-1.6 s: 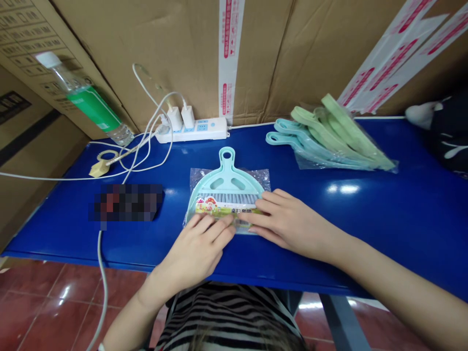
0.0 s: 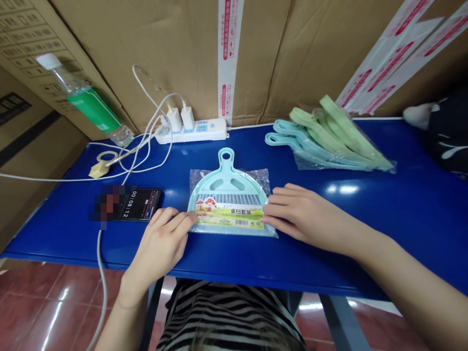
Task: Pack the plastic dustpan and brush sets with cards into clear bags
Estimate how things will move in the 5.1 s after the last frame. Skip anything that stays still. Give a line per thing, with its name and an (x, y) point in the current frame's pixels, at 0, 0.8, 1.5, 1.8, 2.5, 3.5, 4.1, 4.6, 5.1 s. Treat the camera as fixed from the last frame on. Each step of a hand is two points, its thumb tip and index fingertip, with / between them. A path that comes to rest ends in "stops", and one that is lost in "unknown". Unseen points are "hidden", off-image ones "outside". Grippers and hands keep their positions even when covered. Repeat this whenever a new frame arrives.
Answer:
bagged blue dustpan and brush set with card: (229, 196) (229, 196) (229, 196) (229, 196) (227, 197) (224, 196) (208, 190) stops
stack of bagged green and blue dustpans: (333, 142) (333, 142) (333, 142) (333, 142) (333, 142) (329, 141) (324, 138) (319, 141) (305, 149)
left hand: (186, 224)/(202, 218) (184, 225)/(199, 216) (181, 225)/(202, 215) (183, 226)/(203, 216) (186, 228)/(203, 227) (191, 236)/(208, 241) (190, 231)/(202, 232) (194, 231)/(203, 229) (196, 236)/(208, 231)
right hand: (260, 216)/(271, 226) (261, 208)/(277, 215) (259, 208)/(277, 212) (260, 207)/(281, 213) (263, 207)/(275, 209) (310, 163)/(310, 139) (305, 152)/(295, 149) (304, 154)/(290, 156) (292, 167)/(275, 168)

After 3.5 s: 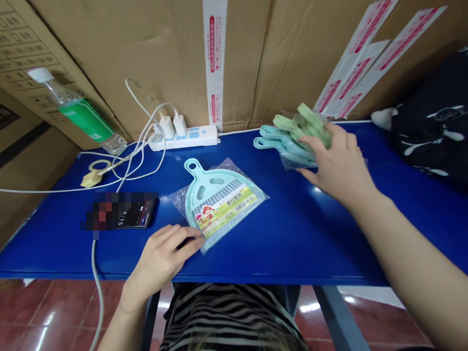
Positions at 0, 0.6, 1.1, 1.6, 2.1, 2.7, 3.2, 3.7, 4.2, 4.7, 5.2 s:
bagged blue dustpan and brush set with card: (218, 199) (202, 194) (200, 193) (201, 191) (202, 191) (198, 191) (193, 191) (192, 175) (190, 173) (191, 170) (190, 168)
stack of bagged green and blue dustpans: (309, 144) (304, 142) (300, 144) (288, 152) (285, 153) (282, 155) (284, 155) (278, 157) (272, 160) stops
left hand: (187, 239)/(204, 243) (186, 234)/(198, 235) (190, 234)/(199, 232) (192, 239)/(204, 234) (187, 233)/(197, 230) (186, 231)/(198, 233) (187, 232)/(200, 233) (199, 222)/(204, 206) (200, 224)/(204, 209) (202, 225)/(205, 206) (202, 225)/(200, 201)
right hand: (295, 164)/(293, 143) (290, 154)/(281, 152) (289, 156)/(277, 158) (278, 169)/(264, 170) (276, 172)/(260, 173) (274, 173)/(258, 177) (275, 174)/(258, 176) (272, 179)/(256, 179) (267, 183)/(249, 182) stops

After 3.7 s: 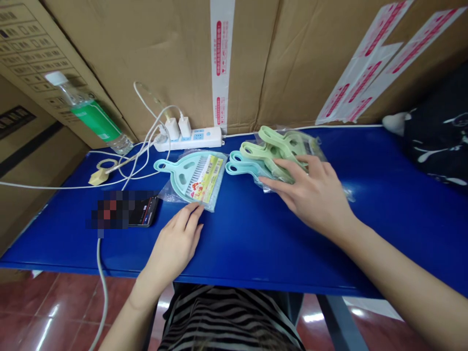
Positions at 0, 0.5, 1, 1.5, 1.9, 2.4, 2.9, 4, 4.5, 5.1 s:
stack of bagged green and blue dustpans: (282, 161) (276, 163) (274, 164) (273, 165) (272, 166) (269, 166) (269, 167) (267, 167) (265, 165) (264, 165)
right hand: (276, 182)/(260, 182) (270, 187)/(253, 185) (267, 187)/(251, 186) (267, 188)/(251, 187) (265, 188)/(251, 188) (263, 191)/(247, 190) (261, 192)/(249, 190) (262, 192)/(248, 188) (263, 190)/(246, 186) (262, 192)/(248, 174)

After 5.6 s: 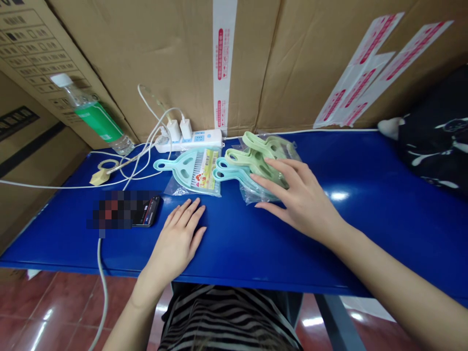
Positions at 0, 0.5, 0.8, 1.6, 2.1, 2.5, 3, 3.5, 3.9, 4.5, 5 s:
right hand: (257, 199)/(249, 179) (256, 204)/(246, 193) (259, 203)/(247, 187) (268, 189)/(256, 166) (263, 195)/(248, 176) (265, 189)/(248, 176) (260, 193)/(249, 176) (256, 200)/(243, 182) (259, 198)/(249, 193) (261, 193)/(256, 195) (264, 191)/(254, 195)

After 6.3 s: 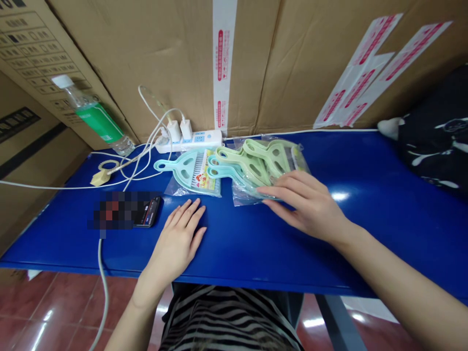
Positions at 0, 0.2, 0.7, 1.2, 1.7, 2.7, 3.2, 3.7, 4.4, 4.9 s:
right hand: (267, 193)/(254, 194) (295, 173)/(277, 172) (278, 179)/(274, 174) (267, 187)/(266, 178) (261, 196)/(271, 185) (263, 194)/(275, 192) (265, 193)/(278, 202) (264, 195)/(278, 208) (263, 196)/(280, 210) (258, 203)/(276, 213)

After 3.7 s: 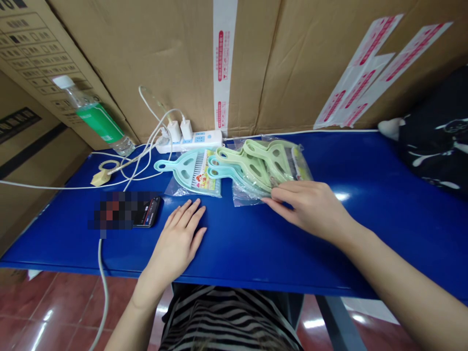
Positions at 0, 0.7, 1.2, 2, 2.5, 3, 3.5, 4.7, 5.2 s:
left hand: (205, 227)/(206, 208) (204, 227)/(206, 208) (205, 227)/(206, 208) (204, 227)/(206, 208) (204, 228)/(206, 208) (204, 227)/(206, 208) (204, 228)/(206, 209) (188, 200)/(196, 188) (188, 204)/(197, 190)
right hand: (264, 195)/(278, 208) (263, 197)/(280, 210) (258, 203)/(276, 213) (263, 200)/(255, 204) (261, 196)/(258, 202) (261, 194)/(254, 196) (256, 202)/(258, 205) (267, 182)/(273, 193) (272, 174)/(280, 178)

